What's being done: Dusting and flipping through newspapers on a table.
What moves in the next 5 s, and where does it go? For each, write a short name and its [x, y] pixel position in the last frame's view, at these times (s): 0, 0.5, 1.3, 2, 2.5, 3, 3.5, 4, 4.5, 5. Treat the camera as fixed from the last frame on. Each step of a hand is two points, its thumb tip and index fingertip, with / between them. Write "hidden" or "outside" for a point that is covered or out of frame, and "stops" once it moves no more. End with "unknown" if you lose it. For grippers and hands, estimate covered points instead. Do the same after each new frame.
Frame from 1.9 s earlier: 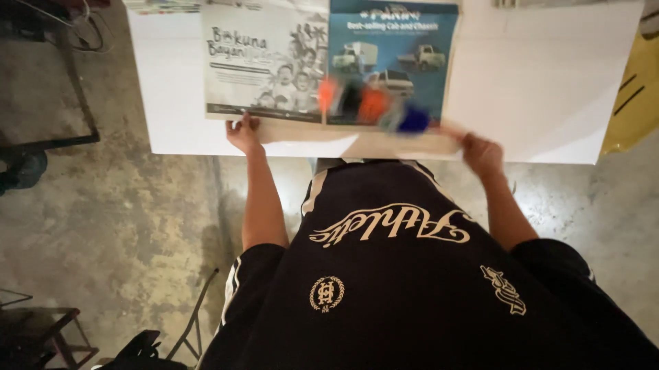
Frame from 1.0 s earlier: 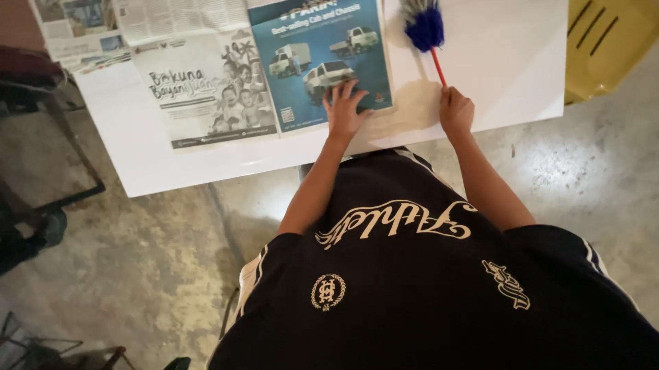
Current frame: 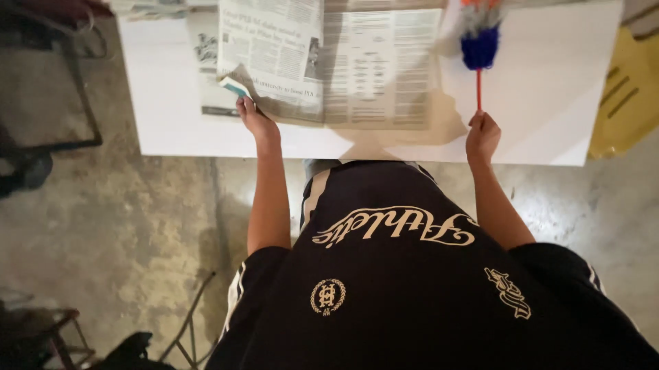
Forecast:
multicolored duster with red handle: [479, 46] [329, 118] [330, 26] [447, 16] [453, 62] [458, 69] [454, 60] [456, 56] [484, 39] [333, 100]
newspaper: [323, 31] [345, 43] [354, 36] [343, 41] [321, 41] [304, 47] [294, 39] [294, 44] [330, 49] [336, 57]
left hand: [245, 96]/[243, 90] [239, 116]/[241, 114] [245, 121]/[257, 121] [232, 123]/[243, 119] [217, 122]/[221, 120] [280, 109]/[271, 101] [384, 130]/[389, 124] [358, 107]/[358, 97] [249, 102]/[244, 96] [227, 132]/[234, 124]
right hand: [481, 108]/[472, 123] [391, 128]/[392, 125] [370, 74]/[374, 74] [457, 75]/[456, 82] [462, 127]/[461, 129] [474, 126]/[471, 134] [466, 116]/[465, 128] [467, 114]/[464, 125] [477, 106]/[468, 124] [391, 111]/[393, 109]

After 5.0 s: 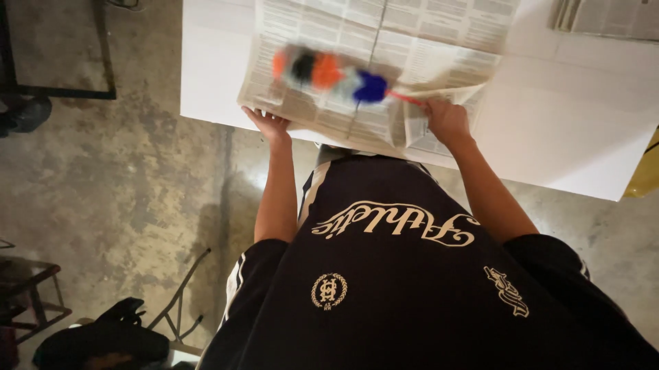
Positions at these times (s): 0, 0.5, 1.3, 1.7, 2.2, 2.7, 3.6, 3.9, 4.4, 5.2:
multicolored duster with red handle: [368, 87] [398, 39] [424, 5] [461, 25] [420, 111] [445, 101] [534, 58] [547, 39] [400, 65] [388, 26]
newspaper: [377, 43] [383, 50] [379, 41] [369, 39] [357, 37] [343, 26] [361, 17] [377, 26] [368, 46] [376, 54]
left hand: [252, 106]/[259, 99] [270, 98]/[281, 102] [268, 96]/[281, 103] [259, 98]/[271, 99] [280, 105]/[245, 97] [372, 109]/[373, 97] [390, 79]/[389, 78] [340, 69]/[340, 66] [263, 106]/[272, 95] [276, 113]/[288, 119]
right hand: [426, 107]/[428, 105] [434, 90]/[436, 93] [430, 53]/[430, 61] [473, 93]/[470, 103] [477, 135]/[479, 140] [489, 138]/[494, 150] [517, 118]/[501, 140] [524, 105]/[507, 129] [450, 109]/[448, 114] [411, 92]/[413, 95]

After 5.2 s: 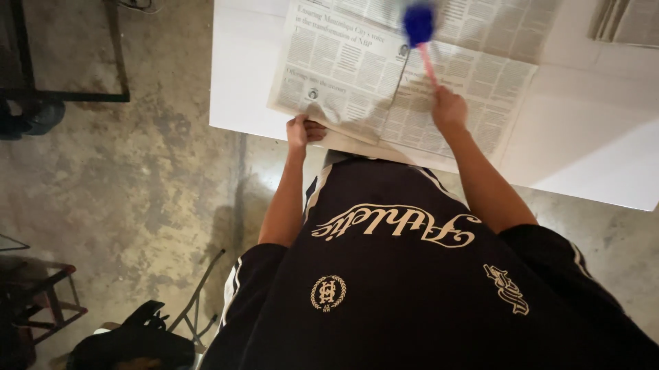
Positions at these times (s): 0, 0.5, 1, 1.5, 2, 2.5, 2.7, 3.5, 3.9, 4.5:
multicolored duster with red handle: [418, 23] [379, 17] [521, 32] [500, 53] [522, 52] [503, 46] [500, 46] [502, 42] [505, 41] [532, 36]
newspaper: [407, 51] [408, 51] [396, 42] [362, 38] [349, 23] [339, 14] [339, 17] [350, 21] [353, 19] [350, 24]
left hand: [304, 113]/[315, 119] [303, 112]/[316, 119] [291, 104]/[300, 108] [282, 105]/[253, 100] [391, 109]/[396, 94] [415, 113]/[419, 108] [415, 108]/[416, 109] [428, 136]/[434, 127] [426, 109]/[435, 100] [419, 66]/[417, 67]
right hand: [441, 89]/[442, 92] [419, 69]/[418, 70] [495, 100]/[491, 105] [501, 120]/[502, 130] [515, 118]/[509, 126] [507, 108]/[503, 125] [506, 106]/[502, 124] [496, 104]/[486, 121] [499, 104]/[488, 123] [502, 98]/[496, 119]

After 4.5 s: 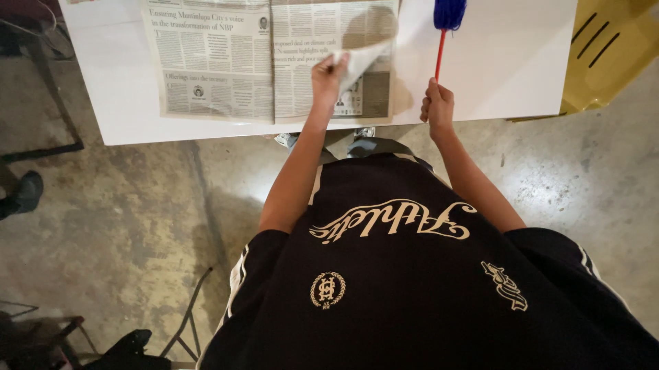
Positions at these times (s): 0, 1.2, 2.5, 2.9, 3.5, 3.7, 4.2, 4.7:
multicolored duster with red handle: [448, 11] outside [310, 3] outside [429, 45] [427, 67] [459, 29] [454, 24]
newspaper: [272, 27] [338, 23] [342, 22] [342, 28] [320, 29] [304, 27] [293, 18] [286, 5]
left hand: [349, 58]/[348, 59] [231, 118]/[237, 119] [240, 118]/[245, 119] [235, 121]/[238, 122] [283, 106]/[278, 91] [280, 103]/[267, 89] [381, 84]/[384, 74] [386, 87]/[393, 80]
right hand: [433, 77]/[432, 99] [404, 58]/[403, 58] [335, 44]/[339, 64] [424, 46]/[419, 66] [454, 104]/[454, 107] [469, 110]/[469, 117] [468, 87]/[462, 105] [464, 83]/[457, 103]

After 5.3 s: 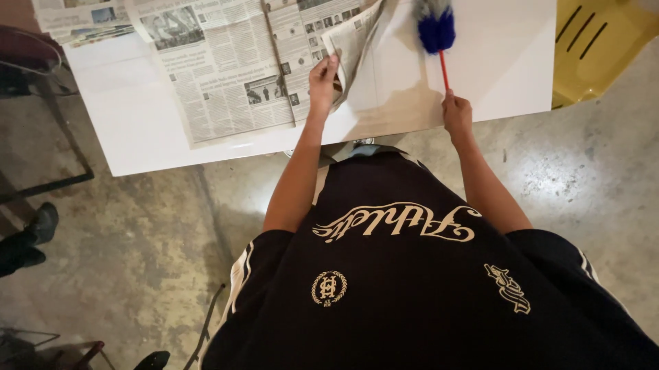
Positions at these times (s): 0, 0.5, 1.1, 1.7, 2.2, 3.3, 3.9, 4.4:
multicolored duster with red handle: [437, 31] [445, 21] [400, 45] [342, 67] [279, 45] [363, 93] [391, 96] [430, 50]
newspaper: [270, 33] [291, 41] [321, 51] [338, 53] [324, 56] [315, 57] [275, 50] [261, 38]
left hand: [339, 59]/[340, 72] [311, 71]/[308, 79] [234, 141]/[237, 139] [238, 143]/[248, 144] [234, 147]/[247, 151] [223, 141]/[226, 142] [239, 131]/[209, 125] [352, 117]/[356, 107]
right hand: [450, 88]/[444, 110] [432, 82]/[426, 81] [412, 99]/[409, 97] [378, 115]/[376, 112] [329, 80]/[323, 79] [414, 117]/[415, 113] [430, 127]/[433, 130] [440, 104]/[437, 111]

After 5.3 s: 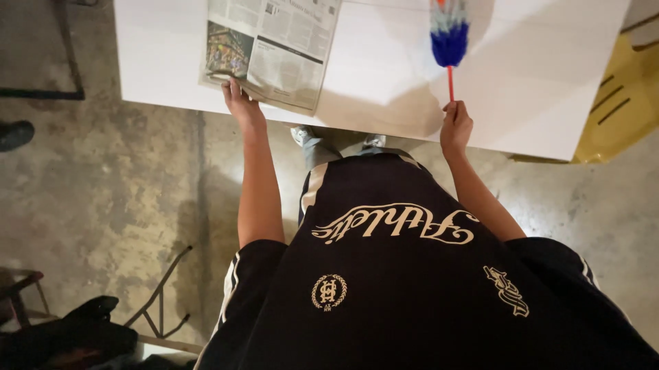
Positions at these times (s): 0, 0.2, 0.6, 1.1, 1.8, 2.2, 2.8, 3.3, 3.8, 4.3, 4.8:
multicolored duster with red handle: [449, 44] [401, 51] [335, 60] [276, 62] [301, 30] [293, 99] [355, 54] stops
newspaper: [274, 29] [276, 31] [297, 36] [303, 40] [309, 43] [304, 45] [322, 44] [313, 46] [377, 44] [339, 24] outside
left hand: [231, 79]/[233, 76] [211, 100]/[220, 87] [226, 100]/[231, 104] [229, 106]/[237, 111] [232, 107]/[239, 115] [232, 104]/[193, 79] [253, 95]/[248, 91] [241, 86]/[252, 65] [263, 44]/[264, 27] [326, 99]/[338, 64] outside
right hand: [453, 102]/[446, 111] [431, 99]/[426, 104] [403, 101]/[403, 99] [386, 98]/[388, 97] [395, 77]/[394, 79] [406, 109]/[412, 109] [398, 116]/[402, 89] [361, 93]/[360, 71] [400, 76]/[427, 62] [363, 73]/[366, 65] [384, 57]/[383, 37]

